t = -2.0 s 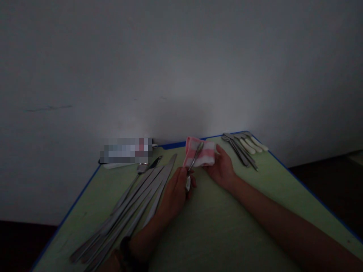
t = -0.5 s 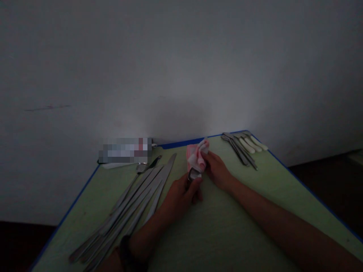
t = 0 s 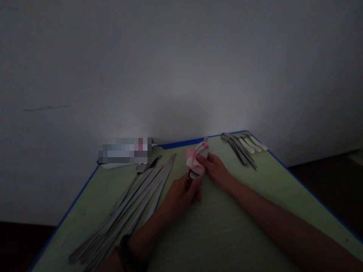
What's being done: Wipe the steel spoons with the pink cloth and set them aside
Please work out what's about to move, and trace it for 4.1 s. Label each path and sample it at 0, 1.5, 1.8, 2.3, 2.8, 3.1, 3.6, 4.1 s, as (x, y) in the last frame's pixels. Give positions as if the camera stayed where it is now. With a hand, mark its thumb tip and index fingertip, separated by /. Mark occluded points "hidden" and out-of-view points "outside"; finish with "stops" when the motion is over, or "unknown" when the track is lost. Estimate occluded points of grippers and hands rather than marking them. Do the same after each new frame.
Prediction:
pink and white striped cloth: (197, 158) (211, 149) (207, 151) (205, 152) (204, 153) stops
left hand: (201, 179)/(199, 192) (198, 184)/(195, 196) (199, 183)/(195, 195) (204, 189)/(195, 171) (205, 190)/(196, 172) (205, 190)/(195, 171) (201, 186)/(194, 169) (200, 184)/(193, 169)
right hand: (199, 157)/(195, 158) (211, 146)/(210, 146) (207, 149)/(207, 147) (206, 149)/(205, 148) (206, 150)/(203, 149) stops

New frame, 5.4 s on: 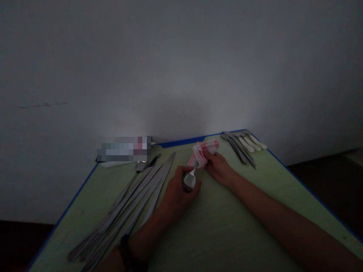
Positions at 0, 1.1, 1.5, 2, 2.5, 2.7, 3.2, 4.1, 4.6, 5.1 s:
left hand: (197, 182)/(192, 172) (198, 183)/(193, 172) (199, 183)/(193, 172) (199, 183)/(193, 172) (198, 182)/(193, 172) (195, 179)/(190, 170) (190, 171)/(190, 166) (191, 172)/(191, 168) (193, 173)/(193, 168) (195, 175)/(195, 169)

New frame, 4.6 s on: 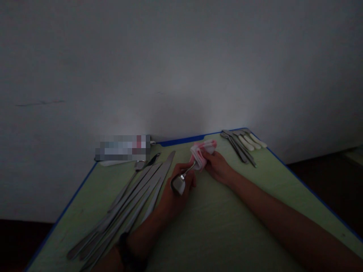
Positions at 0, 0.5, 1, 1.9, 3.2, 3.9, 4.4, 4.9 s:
steel spoon: (190, 168) (192, 170) (192, 170) (192, 171) (191, 170) (186, 179) (175, 173) (170, 168)
left hand: (193, 172)/(193, 167) (195, 173)/(195, 168) (196, 175)/(195, 168) (197, 176)/(196, 168) (193, 172)/(194, 168) (187, 169)/(192, 187) (174, 166)/(184, 179) (174, 158)/(171, 150)
right hand: (201, 150)/(198, 151) (201, 150)/(199, 151) (201, 150)/(199, 151) (201, 150)/(199, 151) (200, 151)/(199, 152) (205, 150)/(206, 150) (200, 152)/(199, 149) (199, 152)/(197, 149)

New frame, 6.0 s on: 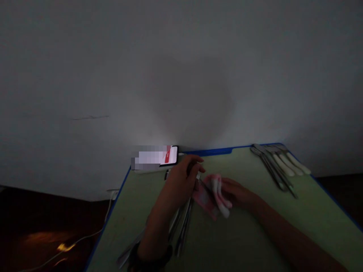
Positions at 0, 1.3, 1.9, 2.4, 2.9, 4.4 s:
steel spoon: (202, 181) (254, 219) (285, 265) (242, 246) (223, 245) (234, 227)
pink and white striped cloth: (212, 195) (320, 259) outside outside outside (288, 259)
left hand: (200, 166)/(204, 162) (228, 188)/(223, 192) outside/(275, 228) (238, 245)/(222, 239) (219, 241)/(205, 254) (234, 236)/(213, 237)
right hand: (219, 184)/(213, 188) (316, 257)/(293, 238) outside outside/(260, 265) outside/(279, 264) (275, 253)/(275, 247)

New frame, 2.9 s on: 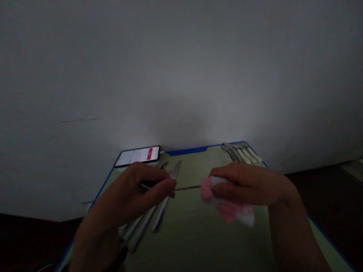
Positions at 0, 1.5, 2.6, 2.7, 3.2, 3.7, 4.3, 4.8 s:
steel spoon: (180, 189) (191, 183) (196, 190) (194, 190) (188, 164) (182, 153) (178, 149) (183, 162)
pink and white striped cloth: (226, 200) (221, 195) (216, 206) (214, 205) (218, 184) (208, 176) (209, 175) (218, 138)
left hand: (176, 183)/(169, 199) (189, 185)/(178, 193) (203, 190)/(193, 201) (198, 188)/(189, 198) (182, 162)/(179, 150) (179, 146)/(188, 155) (180, 146)/(188, 156) (189, 159)/(186, 181)
right hand: (214, 195)/(216, 199) (211, 188)/(218, 194) (201, 200)/(211, 203) (202, 198)/(212, 200) (212, 179)/(213, 182) (203, 171)/(202, 175) (204, 170)/(206, 174) (228, 129)/(213, 132)

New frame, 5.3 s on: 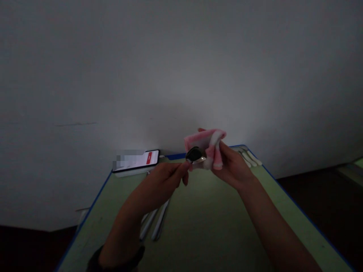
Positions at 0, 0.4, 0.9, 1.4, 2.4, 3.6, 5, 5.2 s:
steel spoon: (188, 163) (182, 161) (185, 167) (181, 160) (184, 163) (199, 193) stops
pink and white striped cloth: (206, 148) (203, 152) (200, 164) (198, 156) (200, 164) (208, 177) (207, 176) (205, 177)
left hand: (190, 166)/(186, 186) (184, 165)/(180, 184) (191, 171)/(188, 186) (184, 168)/(181, 177) (188, 171)/(183, 182) (202, 211)/(204, 205) (200, 211)/(202, 204) (201, 210)/(205, 214)
right hand: (216, 137)/(198, 134) (211, 147)/(198, 140) (198, 161)/(185, 159) (203, 150)/(198, 153) (200, 160)/(198, 164) (210, 169)/(206, 172) stops

